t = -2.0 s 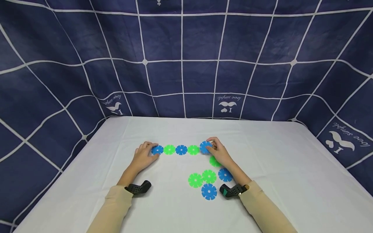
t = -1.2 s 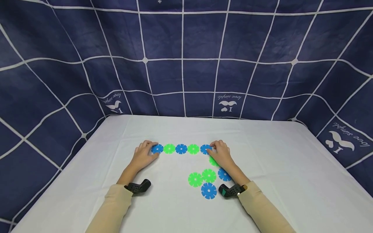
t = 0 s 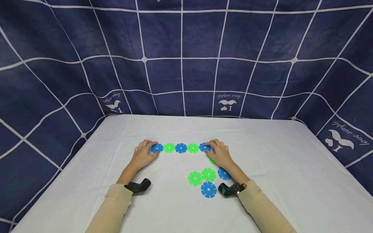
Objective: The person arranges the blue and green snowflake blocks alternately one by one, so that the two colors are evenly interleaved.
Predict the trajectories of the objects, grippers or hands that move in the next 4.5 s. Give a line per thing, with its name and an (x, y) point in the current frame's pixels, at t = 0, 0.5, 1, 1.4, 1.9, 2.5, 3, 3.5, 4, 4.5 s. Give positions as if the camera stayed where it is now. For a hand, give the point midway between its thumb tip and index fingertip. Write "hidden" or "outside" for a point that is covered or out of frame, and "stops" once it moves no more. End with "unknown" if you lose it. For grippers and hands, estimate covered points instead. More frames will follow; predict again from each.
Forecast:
green snowflake block: (214, 160) (214, 160) (214, 160) (214, 160) (214, 160) (214, 160) (215, 159) (216, 157) (218, 152) (218, 145)
right hand: (203, 149) (205, 147) (211, 156) (217, 162) (221, 171) (221, 169) (216, 160) (217, 159) (219, 152) (219, 146)

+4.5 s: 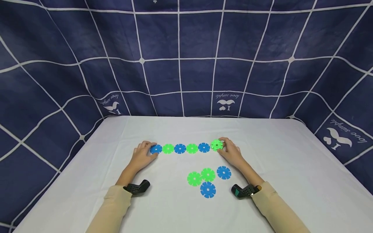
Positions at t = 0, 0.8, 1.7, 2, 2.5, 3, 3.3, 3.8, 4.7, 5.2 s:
blue snowflake block: (224, 173) (224, 173) (224, 173) (224, 173) (224, 173) (224, 173) (224, 173) (224, 172) (224, 165) (230, 149)
right hand: (218, 146) (217, 148) (215, 150) (215, 150) (213, 154) (214, 162) (216, 165) (220, 173) (221, 164) (230, 147)

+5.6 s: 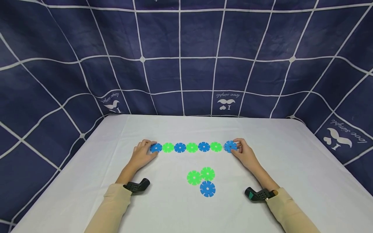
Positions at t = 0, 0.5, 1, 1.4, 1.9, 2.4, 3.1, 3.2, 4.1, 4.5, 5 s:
right hand: (232, 147) (231, 148) (229, 151) (230, 152) (229, 152) (229, 151) (207, 166) (206, 169) (204, 173) stops

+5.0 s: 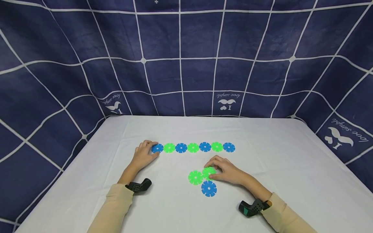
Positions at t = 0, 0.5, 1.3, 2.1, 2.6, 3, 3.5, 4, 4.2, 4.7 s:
green snowflake block: (209, 173) (211, 171) (218, 166) (228, 155) (237, 146) (246, 143) (243, 146) (243, 147) stops
right hand: (205, 175) (207, 173) (214, 165) (227, 153) (237, 143) (246, 142) (245, 145) (244, 148) (244, 149) (243, 151)

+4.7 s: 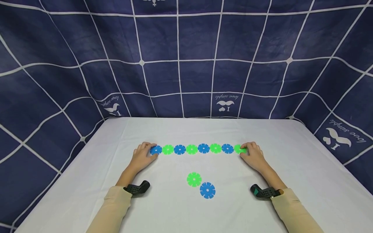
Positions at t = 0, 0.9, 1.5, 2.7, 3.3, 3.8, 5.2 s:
blue snowflake block: (207, 190) (207, 190) (207, 190) (207, 190) (209, 188) (213, 188) (246, 150)
right hand: (241, 152) (235, 148) (203, 168) (204, 192) (205, 190) (208, 189) (246, 147)

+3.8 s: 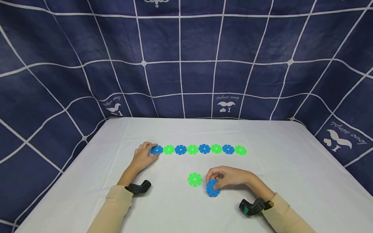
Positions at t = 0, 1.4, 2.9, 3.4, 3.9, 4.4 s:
blue snowflake block: (213, 188) (247, 150) (253, 150) stops
right hand: (209, 189) (247, 148) (253, 150) (252, 150) (249, 143) (221, 150)

